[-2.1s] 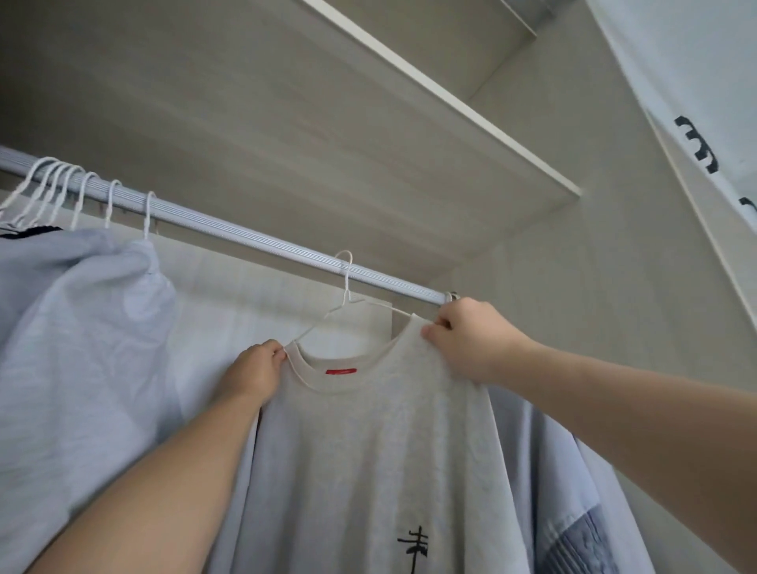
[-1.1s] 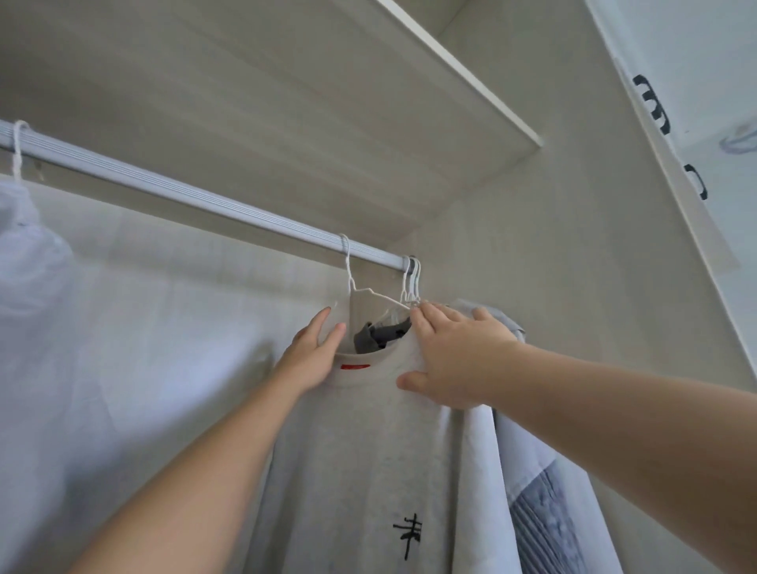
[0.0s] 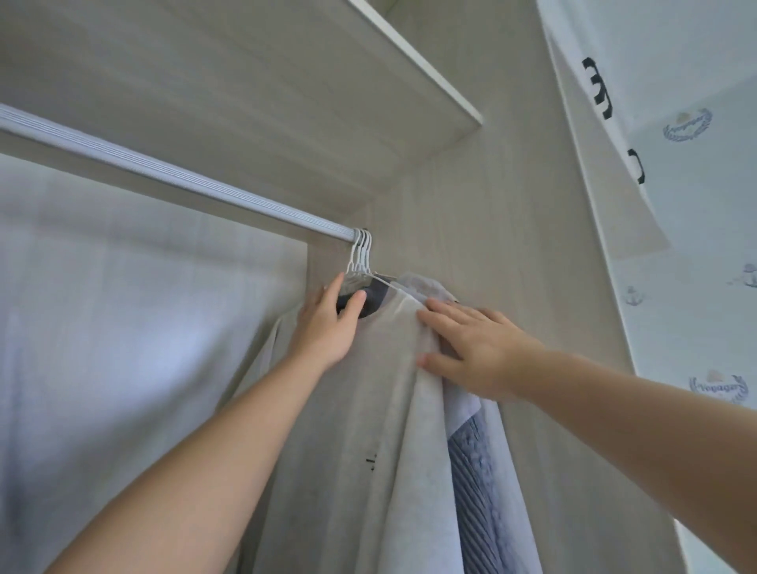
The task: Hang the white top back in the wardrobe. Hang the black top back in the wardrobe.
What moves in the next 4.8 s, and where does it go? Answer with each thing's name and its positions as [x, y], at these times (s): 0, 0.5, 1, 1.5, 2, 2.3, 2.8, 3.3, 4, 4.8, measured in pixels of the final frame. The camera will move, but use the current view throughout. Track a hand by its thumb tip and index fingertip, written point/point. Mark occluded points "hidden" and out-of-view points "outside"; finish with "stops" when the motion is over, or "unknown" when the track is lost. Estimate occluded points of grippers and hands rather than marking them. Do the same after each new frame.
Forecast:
white sweatshirt on hanger: [355, 438] outside stops
left hand: [359, 292]/[343, 273] outside/[746, 279] unknown
right hand: [416, 352]/[416, 301] outside unknown

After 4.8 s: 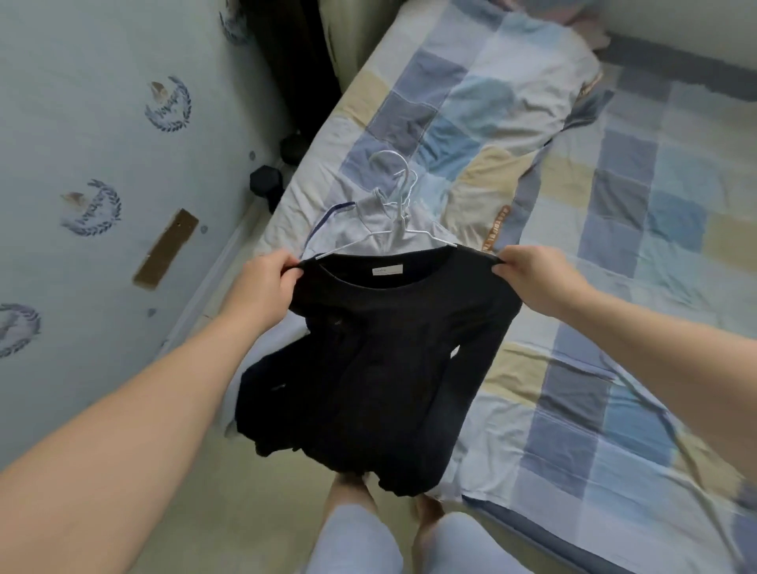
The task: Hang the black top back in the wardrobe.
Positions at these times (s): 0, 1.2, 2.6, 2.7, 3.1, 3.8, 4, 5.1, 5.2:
black top on hanger: [384, 367] outside hidden hidden hidden hidden hidden hidden hidden
right hand: [497, 265]/[510, 280] outside unknown

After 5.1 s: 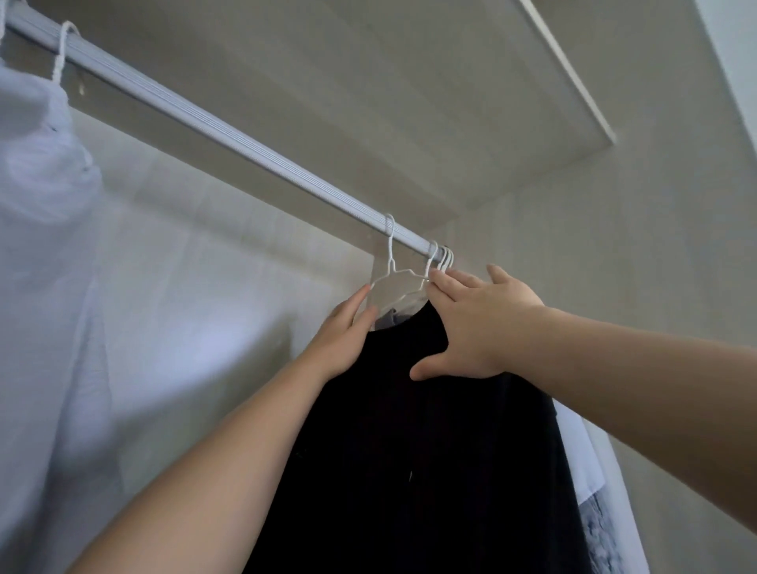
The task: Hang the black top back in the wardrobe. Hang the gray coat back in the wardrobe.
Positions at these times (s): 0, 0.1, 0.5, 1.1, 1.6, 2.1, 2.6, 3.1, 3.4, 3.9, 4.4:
black top on hanger: [414, 467] [433, 470] [461, 471] [454, 522] outside stops
left hand: [376, 301]/[372, 280] [392, 305]/[387, 286] [422, 321]/[412, 303] [469, 317]/[450, 284] outside unknown
right hand: [403, 368]/[425, 273] [418, 379]/[440, 283] [446, 398]/[464, 304] [520, 374]/[523, 301] unknown

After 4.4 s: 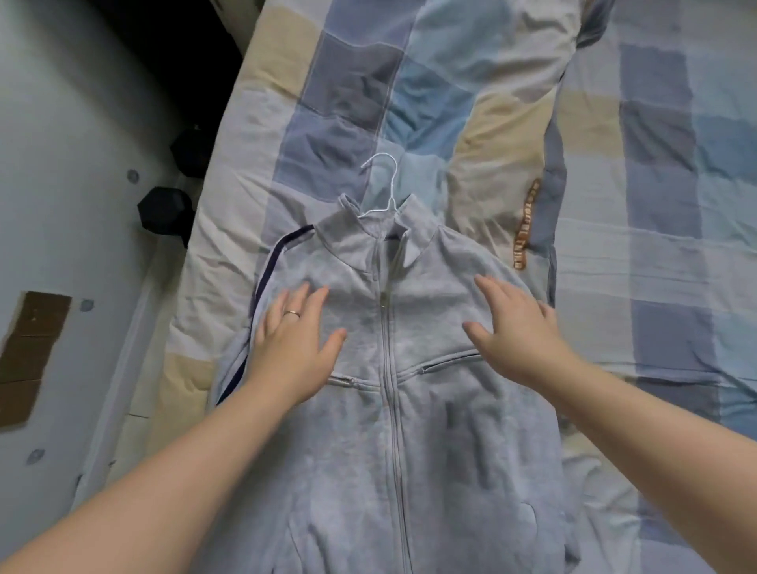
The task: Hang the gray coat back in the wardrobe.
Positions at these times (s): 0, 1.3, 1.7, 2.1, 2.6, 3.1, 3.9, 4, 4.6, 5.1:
gray zip-up coat on hanger: [390, 414] outside hidden hidden hidden hidden hidden hidden hidden hidden
left hand: [340, 327]/[322, 285] outside unknown
right hand: [466, 318]/[476, 271] outside unknown

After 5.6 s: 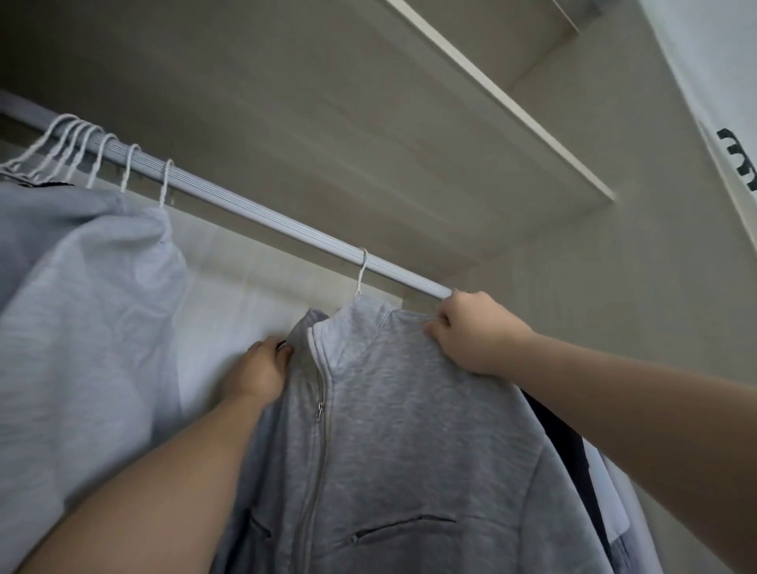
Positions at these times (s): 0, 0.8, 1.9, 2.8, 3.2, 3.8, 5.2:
gray zip-up coat on hanger: [402, 462] [400, 493] [496, 493] [403, 504] stops
bunch of gray and black clothes on hangers: [77, 355] [77, 355] [77, 355] [77, 355] [5, 507] [37, 466] [38, 473]
left hand: [285, 342]/[282, 353] [358, 334]/[316, 307] [452, 359]/[431, 342] [375, 348]/[368, 299] [167, 271]/[150, 187] [128, 263]/[124, 256] [79, 247]/[107, 278]
right hand: [427, 319]/[452, 332] [392, 405]/[417, 316] [474, 436]/[490, 350] [452, 376]/[446, 335] [303, 325]/[305, 287] [197, 252]/[170, 256] [174, 279]/[157, 285]

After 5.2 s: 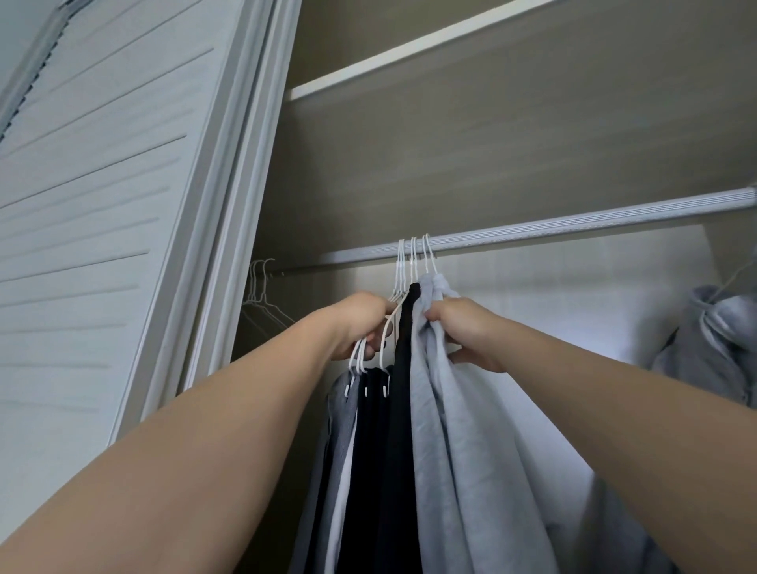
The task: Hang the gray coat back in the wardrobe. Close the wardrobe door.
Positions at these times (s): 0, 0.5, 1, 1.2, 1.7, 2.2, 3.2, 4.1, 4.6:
bunch of gray and black clothes on hangers: [414, 444] [440, 486] [409, 548] [409, 548] [409, 548] [409, 548] hidden hidden hidden
white slatted sliding wardrobe door: [95, 260] [95, 260] [95, 260] [95, 260] outside outside [87, 395] [385, 432] [599, 465]
left hand: [380, 319]/[393, 333] [402, 303]/[378, 335] [291, 332]/[312, 297] [144, 342]/[175, 283] outside/[19, 394] [19, 513]/[68, 399] outside/[319, 430] unknown
right hand: [427, 318]/[423, 324] [455, 305]/[445, 323] [419, 348]/[402, 275] [268, 403]/[258, 288] outside/[77, 396] [16, 558]/[79, 388] outside/[423, 424] unknown

